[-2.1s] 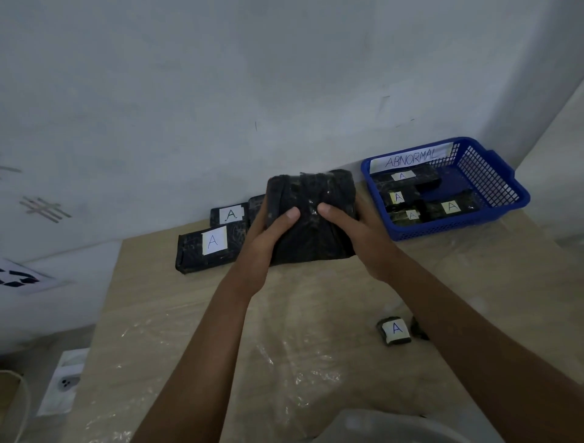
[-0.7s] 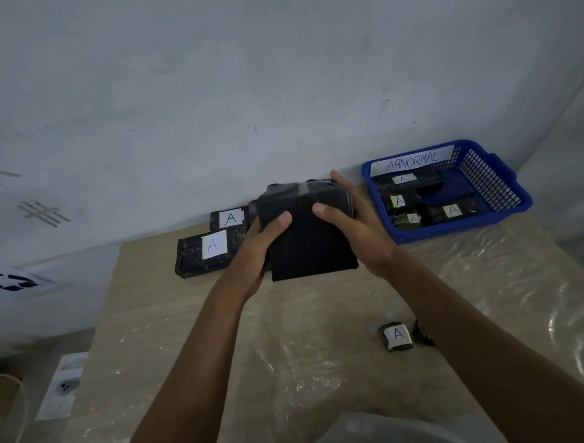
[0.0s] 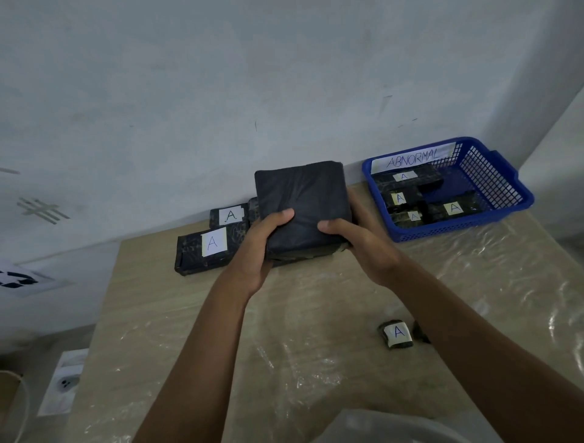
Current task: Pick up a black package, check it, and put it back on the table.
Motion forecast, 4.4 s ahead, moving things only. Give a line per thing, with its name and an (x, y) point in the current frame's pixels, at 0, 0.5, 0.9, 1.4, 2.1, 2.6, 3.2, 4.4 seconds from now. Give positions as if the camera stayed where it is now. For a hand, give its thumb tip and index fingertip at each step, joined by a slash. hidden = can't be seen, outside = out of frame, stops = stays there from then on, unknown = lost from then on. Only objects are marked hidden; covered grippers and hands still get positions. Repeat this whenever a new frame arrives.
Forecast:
large boxy black package labeled A: (302, 210) (308, 212) (300, 218) (303, 210) (305, 208) (304, 219) (318, 227) (317, 213)
left hand: (294, 220)/(308, 216) (310, 229)/(284, 196) (292, 217)/(286, 200) (300, 205)/(299, 199) (302, 213)/(306, 212) (296, 180)/(268, 186) (306, 198)/(307, 200) (307, 214)/(308, 202)
right hand: (317, 227)/(322, 186) (324, 216)/(318, 197) (309, 210)/(325, 167) (316, 214)/(323, 177) (321, 221)/(326, 181) (314, 216)/(339, 174) (328, 196)/(324, 191) (336, 218)/(333, 193)

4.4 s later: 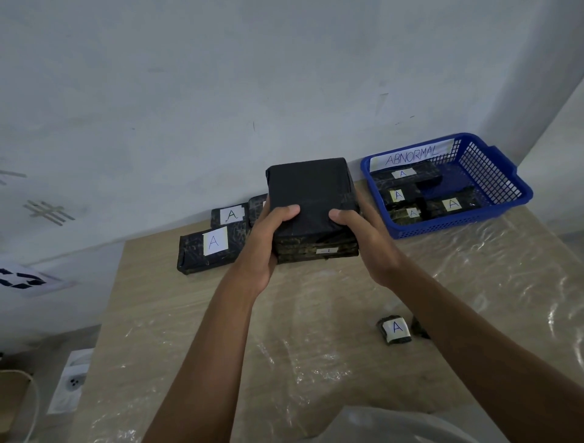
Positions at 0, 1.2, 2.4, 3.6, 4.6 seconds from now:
large boxy black package labeled A: (312, 209) (312, 214) (313, 205) (316, 270) (317, 260)
left hand: (301, 211)/(303, 199) (275, 191)/(308, 201) (304, 215)/(302, 207) (297, 277)/(299, 266) (279, 255)/(274, 234)
right hand: (331, 214)/(327, 190) (318, 221)/(340, 167) (324, 206)/(332, 175) (329, 262)/(340, 241) (304, 288)/(352, 246)

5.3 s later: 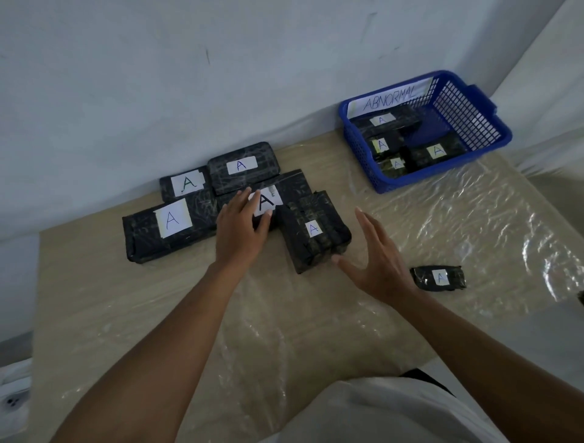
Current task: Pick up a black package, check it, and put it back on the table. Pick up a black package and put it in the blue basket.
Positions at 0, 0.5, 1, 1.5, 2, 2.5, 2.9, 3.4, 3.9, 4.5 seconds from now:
slim black package labeled A: (438, 278) (438, 278) (445, 277) (453, 267) (416, 200) (381, 196) (369, 187) (365, 176) (366, 161) (365, 170)
left hand: (267, 210)/(255, 192) (422, 219)/(408, 192) (430, 279)/(417, 264) (439, 272)/(436, 260) (388, 195)/(392, 186) (362, 197)/(360, 180) (345, 189)/(343, 178) (341, 184)/(347, 165) (334, 153)/(338, 163) (344, 161)/(343, 151)
right hand: (332, 257)/(358, 208) (452, 264)/(467, 222) (453, 280)/(448, 251) (454, 271)/(450, 258) (413, 189)/(410, 184) (383, 191)/(378, 179) (378, 201)/(373, 159) (374, 174)/(368, 156) (377, 173)/(374, 143) (371, 163)/(372, 158)

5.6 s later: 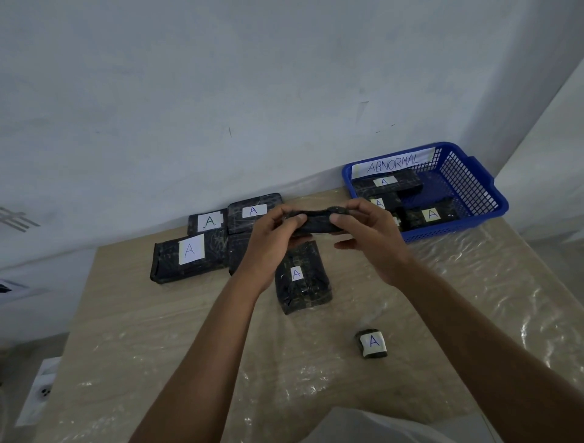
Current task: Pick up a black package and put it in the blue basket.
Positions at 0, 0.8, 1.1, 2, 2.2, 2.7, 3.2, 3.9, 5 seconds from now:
slim black package labeled A: (318, 221) (321, 223) (323, 226) (330, 228) (339, 230) (349, 229) (353, 227) (382, 231) (448, 188)
left hand: (301, 219)/(308, 217) (313, 217)/(327, 220) (315, 214)/(324, 222) (325, 242)/(322, 220) (325, 234)/(326, 221) (334, 241)/(340, 225) (343, 230)/(344, 213) (378, 227)/(375, 213) (429, 229)/(414, 229)
right hand: (334, 215)/(334, 217) (329, 219)/(321, 216) (332, 219)/(321, 220) (339, 218)/(333, 209) (337, 234)/(332, 215) (350, 234)/(348, 224) (355, 229)/(365, 204) (395, 233)/(394, 214) (465, 175)/(471, 168)

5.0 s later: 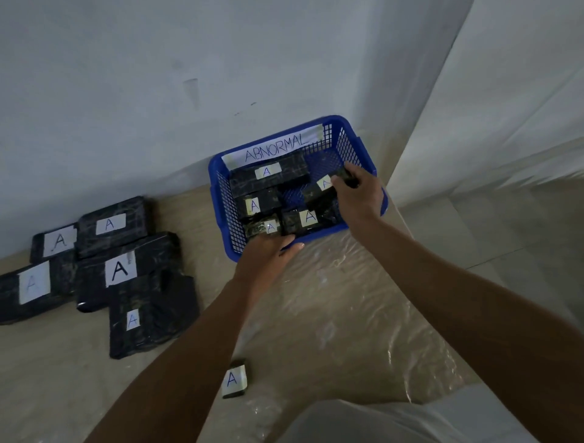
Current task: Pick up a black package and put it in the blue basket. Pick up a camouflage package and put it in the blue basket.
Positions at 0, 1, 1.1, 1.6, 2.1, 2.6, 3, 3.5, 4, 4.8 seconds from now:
slim black package labeled A: (326, 185) (305, 194) (304, 194) (301, 198) (301, 198) (301, 198) hidden hidden hidden hidden
small camouflage package labeled A: (234, 380) (234, 380) (234, 380) (234, 380) (233, 383) (221, 347) (185, 283) (178, 269) (174, 264) (179, 262)
left hand: (300, 241)/(290, 237) (298, 241)/(279, 249) (294, 242)/(282, 240) (237, 342)/(234, 314) (224, 389)/(226, 366) (208, 348)/(208, 333) (170, 290)/(167, 264) (160, 267)/(160, 252) (161, 274)/(154, 243) (167, 279)/(156, 228)
right hand: (337, 173)/(349, 159) (310, 192)/(320, 171) (309, 193)/(317, 171) (258, 316)/(261, 282) (239, 388)/(243, 360) (226, 346)/(231, 319) (191, 274)/(190, 253) (189, 267)/(178, 242) (183, 247)/(174, 238) (192, 246)/(186, 257)

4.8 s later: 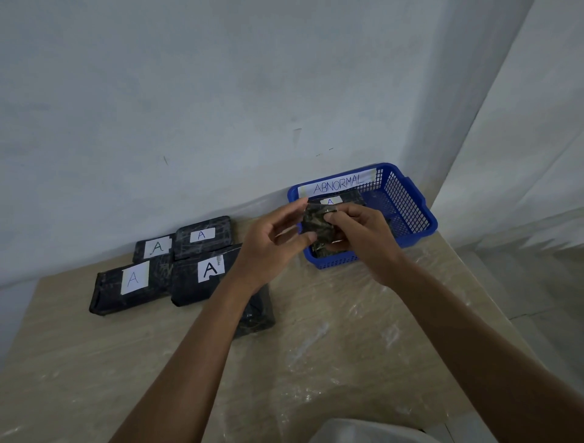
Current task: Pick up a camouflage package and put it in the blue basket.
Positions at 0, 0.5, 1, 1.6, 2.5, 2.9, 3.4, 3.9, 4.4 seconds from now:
left hand: (310, 235)/(307, 200) (305, 230)/(304, 209) (307, 238)/(306, 204) (304, 228)/(309, 213) (307, 232)/(308, 214) (308, 237)/(310, 223) (308, 232)/(308, 209) (312, 247)/(311, 217) (313, 236)/(310, 216)
right hand: (326, 214)/(322, 222) (326, 227)/(320, 214) (327, 218)/(323, 225) (322, 232)/(318, 215) (327, 221)/(322, 216) (323, 235)/(321, 223) (333, 223)/(329, 229) (341, 212)/(321, 225) (328, 242)/(327, 211)

